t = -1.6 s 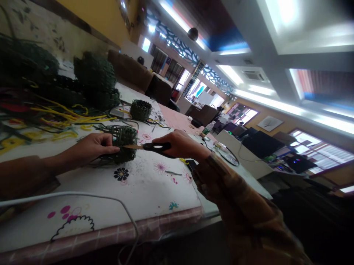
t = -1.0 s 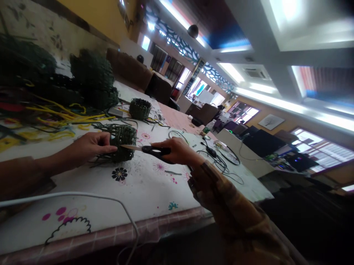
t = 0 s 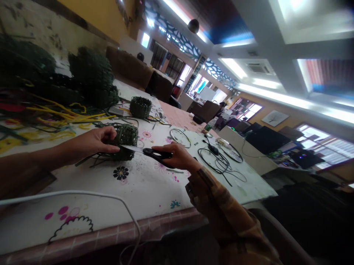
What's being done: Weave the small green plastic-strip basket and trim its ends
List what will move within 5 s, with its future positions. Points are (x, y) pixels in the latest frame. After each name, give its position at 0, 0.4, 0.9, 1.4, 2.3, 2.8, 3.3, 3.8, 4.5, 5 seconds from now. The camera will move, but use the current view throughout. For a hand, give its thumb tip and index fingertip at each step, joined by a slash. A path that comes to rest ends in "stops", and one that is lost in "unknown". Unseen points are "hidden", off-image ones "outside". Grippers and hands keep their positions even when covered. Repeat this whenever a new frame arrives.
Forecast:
left hand: (120, 148)/(111, 138) (121, 148)/(112, 139) (117, 143)/(112, 142) (113, 140)/(108, 137) (121, 143)/(108, 144) unknown
right hand: (160, 159)/(151, 148) (160, 162)/(150, 151) (160, 160)/(151, 148) (160, 160)/(152, 149) (158, 160)/(151, 150) (157, 159)/(151, 150) (155, 161)/(150, 150) (154, 161)/(149, 150) (152, 162)/(147, 151) (150, 162)/(145, 151)

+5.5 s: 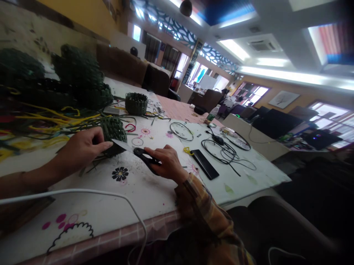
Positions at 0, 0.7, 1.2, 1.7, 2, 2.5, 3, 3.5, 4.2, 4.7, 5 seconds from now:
small green woven basket with loose strip ends: (113, 136) (117, 140) (118, 144) (119, 147) (121, 148) (122, 148) (122, 147) (122, 147) (121, 150) stops
black-handled scissors: (139, 152) (157, 147) (160, 150) stops
left hand: (114, 143)/(99, 146) (112, 146)/(110, 132) (114, 152)/(113, 134) (109, 154)/(116, 134) (113, 155)/(115, 138) (113, 153)/(105, 144) (112, 152)/(106, 142) (113, 151)/(114, 144) (117, 156)/(120, 150) (119, 159)/(122, 150) (117, 156)/(122, 150)
right hand: (149, 161)/(143, 150) (159, 151)/(159, 147) (115, 144)/(124, 124) (123, 141)/(128, 126) (124, 142)/(129, 127) (124, 141)/(130, 127) (125, 140)/(130, 128) (128, 140)/(132, 128) (125, 143)/(130, 129) (126, 142)/(128, 130) (126, 143)/(127, 130)

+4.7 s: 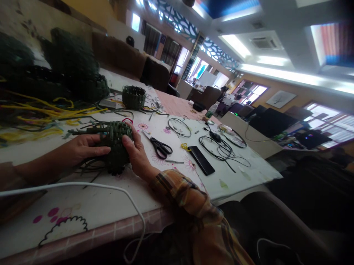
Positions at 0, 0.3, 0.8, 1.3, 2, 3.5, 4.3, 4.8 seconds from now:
small green woven basket with loose strip ends: (116, 144) (115, 145) (115, 144) (117, 145) (118, 145) (117, 146) (113, 143) (106, 138)
left hand: (114, 153)/(118, 144) (112, 150)/(118, 144) (108, 154)/(114, 150) (114, 153)/(113, 153) unknown
right hand: (122, 136)/(124, 124) (122, 137)/(123, 124) (127, 133)/(125, 123) (126, 136)/(126, 125) (127, 136)/(128, 124) (119, 142)/(126, 125) (161, 151)/(159, 144) (160, 150)/(156, 140)

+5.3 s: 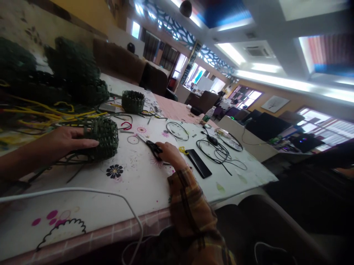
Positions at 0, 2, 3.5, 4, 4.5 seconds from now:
small green woven basket with loose strip ends: (102, 138) (89, 135) (91, 137) (88, 137) (85, 135)
black-handled scissors: (151, 146) (128, 141) (119, 132) (124, 131) (125, 137)
left hand: (103, 144)/(99, 142) (94, 137)/(93, 137) (95, 141)/(85, 145) (90, 141)/(90, 142) (86, 139)/(85, 139)
right hand: (159, 153)/(155, 146) (151, 146)/(132, 137) (142, 130)/(124, 129) (147, 131)/(129, 127) (142, 144)/(130, 133)

